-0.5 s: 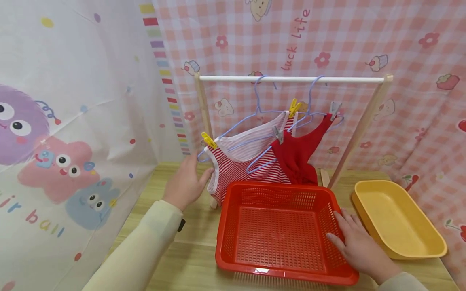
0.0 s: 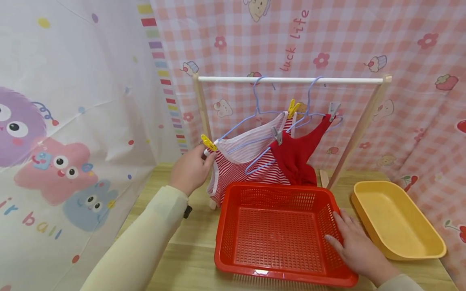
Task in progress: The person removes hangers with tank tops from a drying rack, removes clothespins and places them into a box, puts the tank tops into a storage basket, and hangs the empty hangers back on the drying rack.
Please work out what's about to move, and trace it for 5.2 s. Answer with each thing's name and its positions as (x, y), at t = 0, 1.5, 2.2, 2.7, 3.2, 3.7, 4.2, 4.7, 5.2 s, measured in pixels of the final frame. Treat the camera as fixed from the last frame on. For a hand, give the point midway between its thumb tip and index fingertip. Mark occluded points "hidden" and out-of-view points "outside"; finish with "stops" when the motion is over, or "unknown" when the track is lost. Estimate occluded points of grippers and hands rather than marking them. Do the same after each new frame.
red-and-white striped tank top on a blue hanger with yellow clothespins: (246, 158) (245, 156) (239, 155) (238, 155) (238, 154) (236, 152) (233, 149) (228, 156) (227, 166)
left hand: (213, 155) (211, 149) (202, 150) (201, 149) (201, 149) (197, 149) (192, 151) (184, 162) (188, 174)

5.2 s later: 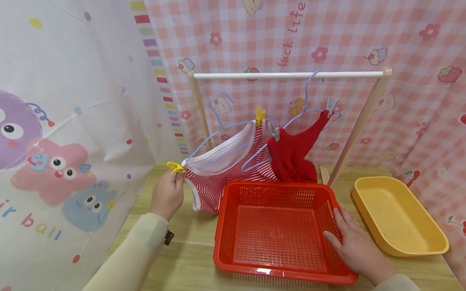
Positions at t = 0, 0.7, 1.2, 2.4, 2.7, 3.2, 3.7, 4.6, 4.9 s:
red-and-white striped tank top on a blue hanger with yellow clothespins: (226, 164) (222, 176) (219, 184) (221, 188) (222, 188) (223, 188) (226, 187) (235, 188) (235, 189)
left hand: (186, 173) (188, 188) (183, 200) (176, 210) (178, 210) (180, 208) (184, 204) (193, 206) (188, 206)

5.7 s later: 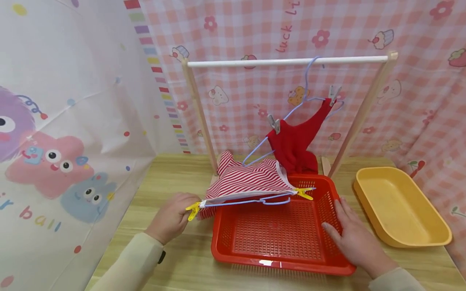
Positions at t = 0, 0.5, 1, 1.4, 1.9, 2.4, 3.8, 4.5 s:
red-and-white striped tank top on a blue hanger with yellow clothespins: (248, 184) (256, 186) (261, 187) (262, 189) (261, 190) (258, 190) (260, 194) (262, 193)
left hand: (200, 204) (215, 206) (223, 209) (224, 212) (223, 214) (223, 213) (225, 218) (228, 218)
right hand: (322, 208) (327, 209) (335, 202) (320, 173) (295, 186) (288, 187) (280, 186) (285, 174)

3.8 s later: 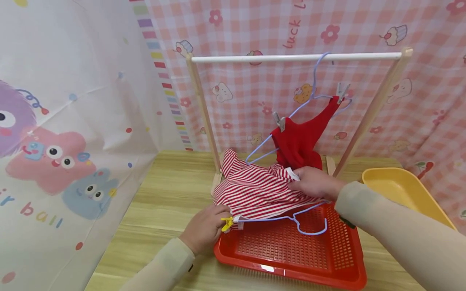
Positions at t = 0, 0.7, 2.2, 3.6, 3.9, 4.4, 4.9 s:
red-and-white striped tank top on a blue hanger with yellow clothespins: (264, 194) (266, 193) (266, 191) (275, 193) stops
left hand: (228, 217) (231, 217) (233, 208) stops
right hand: (284, 186) (290, 174) (282, 188) (290, 186) (287, 181) (291, 187) (286, 179)

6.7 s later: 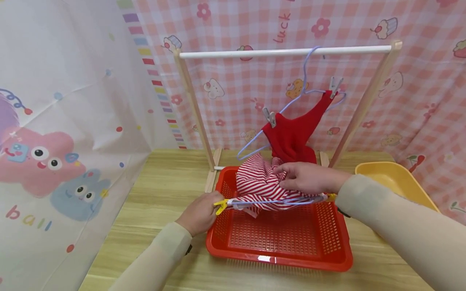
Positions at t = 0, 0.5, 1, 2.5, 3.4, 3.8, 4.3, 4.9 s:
red-and-white striped tank top on a blue hanger with yellow clothespins: (266, 187) (264, 188) (268, 189) (269, 194) (271, 198) (269, 199) (271, 202) (272, 203)
right hand: (273, 179) (269, 183) (273, 190) (275, 191) (271, 182) (273, 189) (273, 195) (275, 187)

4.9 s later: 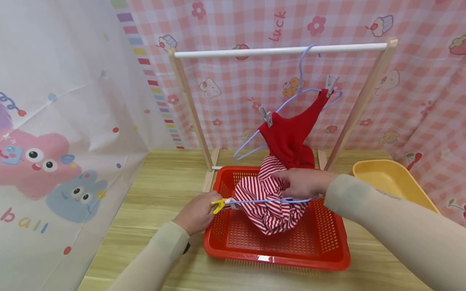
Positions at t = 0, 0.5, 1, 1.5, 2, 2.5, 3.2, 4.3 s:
left hand: (223, 204) (222, 204) (218, 202) (218, 200) (216, 197) (215, 197) (217, 195) (220, 200)
right hand: (272, 186) (276, 191) (278, 196) (285, 184) (302, 166) (319, 169) (319, 184) (310, 189)

